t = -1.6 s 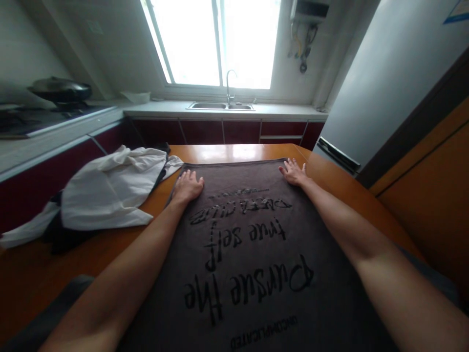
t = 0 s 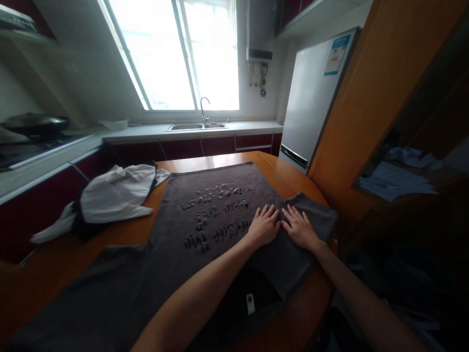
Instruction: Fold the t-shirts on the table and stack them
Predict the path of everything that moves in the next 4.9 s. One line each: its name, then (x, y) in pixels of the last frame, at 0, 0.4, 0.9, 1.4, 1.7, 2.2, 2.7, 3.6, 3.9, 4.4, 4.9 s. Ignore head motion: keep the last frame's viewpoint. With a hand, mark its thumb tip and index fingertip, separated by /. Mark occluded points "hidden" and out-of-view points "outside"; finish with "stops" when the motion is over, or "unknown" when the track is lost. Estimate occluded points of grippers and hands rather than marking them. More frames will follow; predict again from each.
left hand: (280, 223)/(280, 211) (280, 223)/(280, 212) (280, 222)/(279, 211) (278, 220)/(280, 211) (266, 199)/(269, 197) (272, 214)/(275, 204) (272, 224)/(271, 210) (263, 211)/(263, 203) (259, 207)/(261, 200) (261, 208)/(269, 204) (263, 208)/(270, 203)
right hand: (284, 222)/(282, 210) (294, 212)/(290, 208) (335, 215)/(337, 212) (331, 208)/(330, 205) (297, 216)/(291, 202) (288, 185)/(283, 186) (278, 197)/(274, 197) (279, 201)/(278, 198) (281, 194)/(279, 197) (279, 201)/(279, 202) (279, 202)/(278, 202)

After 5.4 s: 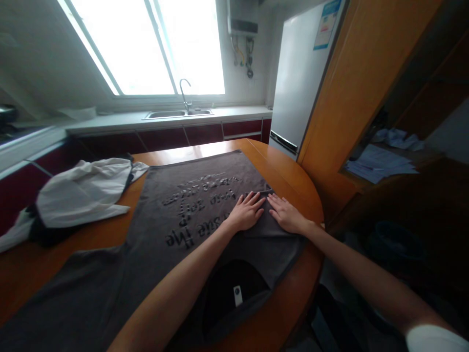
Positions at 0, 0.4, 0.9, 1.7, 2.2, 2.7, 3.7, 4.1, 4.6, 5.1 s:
right hand: (270, 208)/(266, 195) (279, 212)/(274, 198) (305, 237)/(298, 215) (307, 224)/(300, 206) (278, 233)/(278, 214) (264, 199)/(263, 188) (269, 201)/(264, 191) (275, 191)/(274, 183) (277, 192)/(272, 184) (283, 186)/(278, 184)

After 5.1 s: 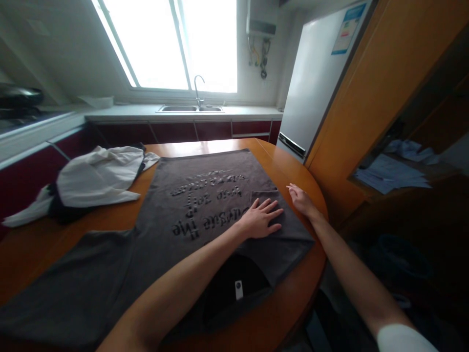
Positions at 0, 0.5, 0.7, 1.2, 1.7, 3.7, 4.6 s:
dark gray t-shirt with lettering: (210, 213) (210, 213) (210, 213) (210, 213) (210, 213) (212, 218) (221, 216)
left hand: (281, 227)/(284, 210) (276, 221)/(276, 205) unknown
right hand: (290, 188)/(284, 185) (279, 212)/(274, 197) (289, 228)/(283, 209) (302, 210)/(299, 193) (267, 205)/(266, 193) (255, 194)/(249, 191) (183, 251)/(190, 242)

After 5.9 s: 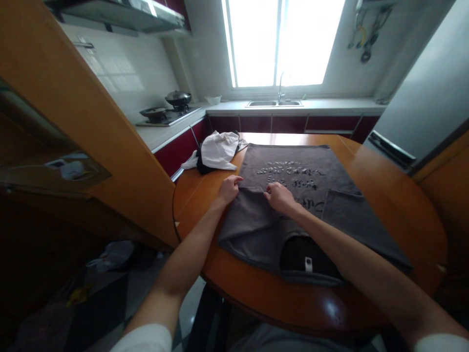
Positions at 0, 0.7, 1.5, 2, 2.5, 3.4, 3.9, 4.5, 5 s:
left hand: (237, 183)/(244, 181) (240, 182)/(239, 184) (263, 201)/(261, 186) (264, 199)/(261, 185) (268, 205)/(268, 190) (252, 218)/(255, 205) (230, 234)/(235, 229) (227, 261)/(234, 245) (225, 266)/(232, 247)
right hand: (265, 195)/(267, 193) (259, 181)/(261, 176) (353, 206)/(343, 198) (324, 217)/(321, 204) (325, 217)/(322, 205) (325, 218)/(322, 205) (344, 208)/(337, 203) (275, 226)/(270, 222) (272, 225)/(270, 226)

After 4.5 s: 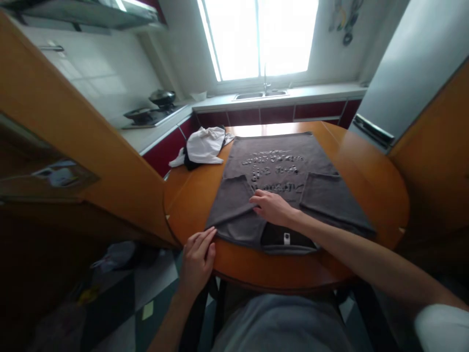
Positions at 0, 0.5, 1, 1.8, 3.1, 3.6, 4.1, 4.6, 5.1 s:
left hand: (212, 245)/(217, 230) (210, 249)/(216, 232) (209, 249)/(215, 235) (199, 213)/(206, 201) (230, 202)/(228, 189) (230, 202)/(228, 189) (237, 188)/(237, 179) (235, 189)/(237, 178) (239, 189)/(239, 178)
right hand: (255, 210)/(251, 207) (253, 210)/(252, 211) (261, 206)/(258, 207) (256, 199)/(251, 200) (241, 175)/(240, 173) (242, 175)/(242, 167) (239, 196)/(240, 183) (236, 187)/(237, 176) (277, 140)/(273, 138)

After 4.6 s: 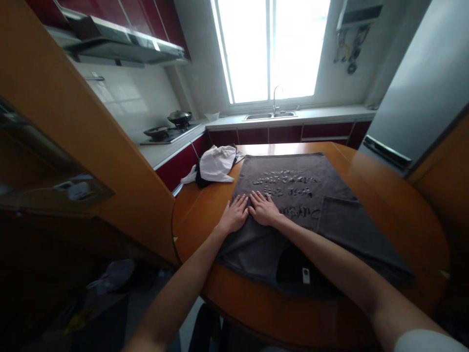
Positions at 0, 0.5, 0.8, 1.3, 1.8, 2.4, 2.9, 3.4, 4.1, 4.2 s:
left hand: (248, 209)/(250, 198) (252, 210)/(252, 198) (264, 226)/(268, 211) (277, 222)/(279, 209) (282, 231)/(286, 216) unknown
right hand: (249, 208)/(249, 196) (294, 162)/(288, 159) (322, 201)/(317, 190) (313, 215)/(316, 202) (314, 215)/(315, 203) (314, 215)/(315, 203) (314, 215)/(315, 203) (314, 215)/(315, 203) (324, 257)/(314, 235) (329, 270)/(318, 245)

